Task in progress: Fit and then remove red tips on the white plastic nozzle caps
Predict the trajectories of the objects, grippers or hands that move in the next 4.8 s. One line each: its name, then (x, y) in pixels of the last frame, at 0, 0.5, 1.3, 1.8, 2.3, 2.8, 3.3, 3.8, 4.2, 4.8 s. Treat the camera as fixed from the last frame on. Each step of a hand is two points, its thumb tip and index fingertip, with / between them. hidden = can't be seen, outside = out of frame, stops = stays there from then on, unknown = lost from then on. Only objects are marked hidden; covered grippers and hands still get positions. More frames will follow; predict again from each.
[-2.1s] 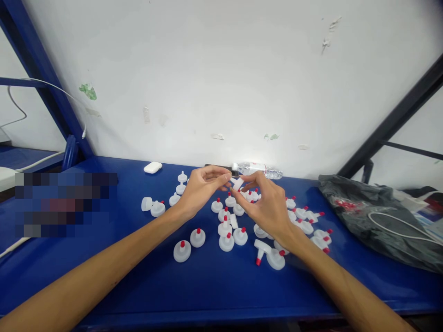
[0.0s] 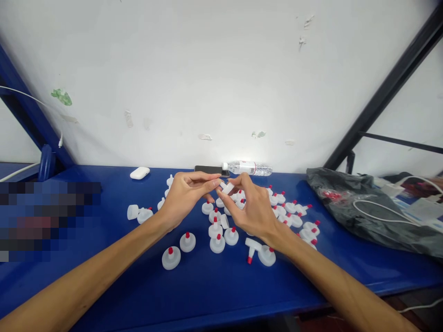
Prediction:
white plastic nozzle cap: (227, 188) (225, 190) (225, 186) (226, 183) (226, 184) (223, 183) (222, 188) (226, 194) (222, 187) (208, 195)
left hand: (223, 182)/(224, 181) (222, 183)/(222, 180) (218, 180)/(220, 183) (212, 181)/(202, 196) (217, 180)/(215, 193) (215, 182)/(213, 194) (218, 194)/(212, 196) (221, 198)/(212, 202) (214, 189)/(211, 192) (192, 181)/(183, 185)
right hand: (221, 194)/(230, 188) (219, 196)/(228, 189) (221, 193)/(225, 184) (222, 192)/(224, 181) (223, 192)/(224, 181) (223, 190)/(219, 175) (215, 199)/(212, 182) (219, 206)/(211, 190) (219, 192)/(214, 179) (228, 181)/(223, 179)

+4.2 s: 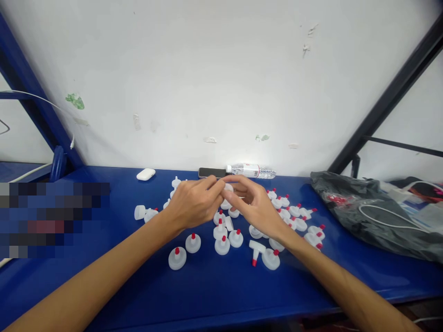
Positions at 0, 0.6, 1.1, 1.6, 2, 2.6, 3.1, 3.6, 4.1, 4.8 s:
white plastic nozzle cap: (228, 189) (213, 197) (203, 202) (201, 207) stops
white plastic nozzle cap: hidden (201, 192) (201, 192) (201, 192) (201, 189) (226, 187) (226, 190) (225, 191) stops
left hand: (220, 191)/(217, 193) (198, 182)/(189, 187) (207, 199)/(198, 200) (194, 181)/(194, 182) (201, 184)/(202, 188) (210, 180)/(207, 185) (196, 198)/(191, 200) (193, 198)/(191, 201) (193, 197)/(193, 201) (192, 196)/(197, 200)
right hand: (225, 194)/(220, 181) (234, 183)/(228, 181) (232, 185)/(227, 185) (233, 185)/(227, 185) (231, 187)/(225, 186) (224, 193)/(223, 183) (223, 195)/(221, 188) (222, 196)/(220, 189) (221, 198)/(219, 189) (220, 199)/(218, 191)

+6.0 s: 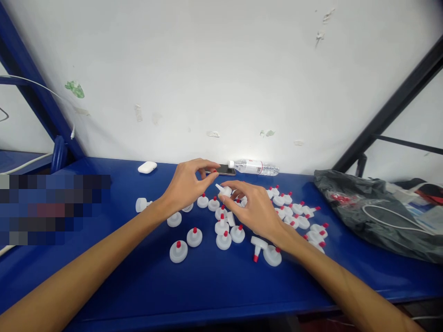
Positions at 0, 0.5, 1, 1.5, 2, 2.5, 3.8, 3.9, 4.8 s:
white plastic nozzle cap: (225, 191) (227, 188) (229, 188) (230, 182) (232, 188) (236, 192) hidden hidden (203, 189)
small red tip: (217, 170) (223, 180) (224, 183) hidden hidden hidden hidden hidden (204, 183)
left hand: (218, 173)/(221, 170) (226, 180)/(227, 181) (224, 181)/(227, 182) (225, 184)/(235, 177) (228, 192)/(240, 184) (233, 197)/(241, 189) (239, 200)/(245, 190) (237, 199)/(244, 191) (207, 191)/(208, 190)
right hand: (223, 196)/(221, 186) (226, 194)/(223, 186) (227, 192)/(225, 184) (231, 185)/(228, 171) (230, 190)/(227, 174) (229, 198)/(222, 182) (228, 197)/(230, 203) unknown

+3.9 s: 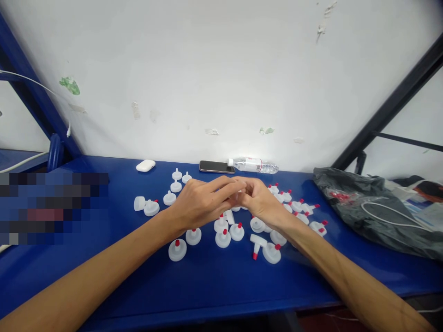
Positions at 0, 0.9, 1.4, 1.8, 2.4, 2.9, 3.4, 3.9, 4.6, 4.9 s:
small red tip: hidden hidden hidden (192, 191) hidden hidden (205, 172) (164, 206) (175, 206) (177, 205)
left hand: (236, 197)/(243, 189) (206, 190)/(206, 188) (202, 178)/(204, 178) (194, 186)/(190, 185) (194, 189)/(193, 193) (195, 184)/(194, 184) (206, 177)/(206, 176) (165, 207)/(163, 213) (176, 209)/(175, 211) (178, 204)/(176, 209)

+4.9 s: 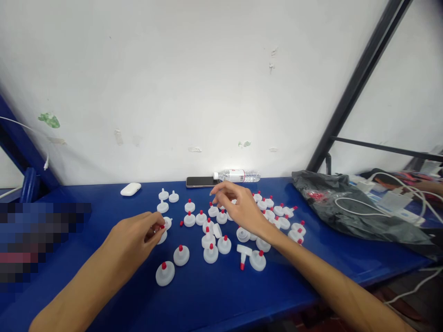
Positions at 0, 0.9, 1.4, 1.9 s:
white plastic nozzle cap: (162, 237) (191, 234) (196, 223) (196, 227)
small red tip: (163, 227) (183, 222) (182, 221) (180, 225)
left hand: (163, 226)/(162, 231) (188, 229)/(182, 223) (184, 227)/(181, 219) (185, 228)/(183, 226)
right hand: (218, 195)/(211, 197) (194, 239)/(189, 228) (200, 222)/(195, 218) (201, 222)/(192, 221)

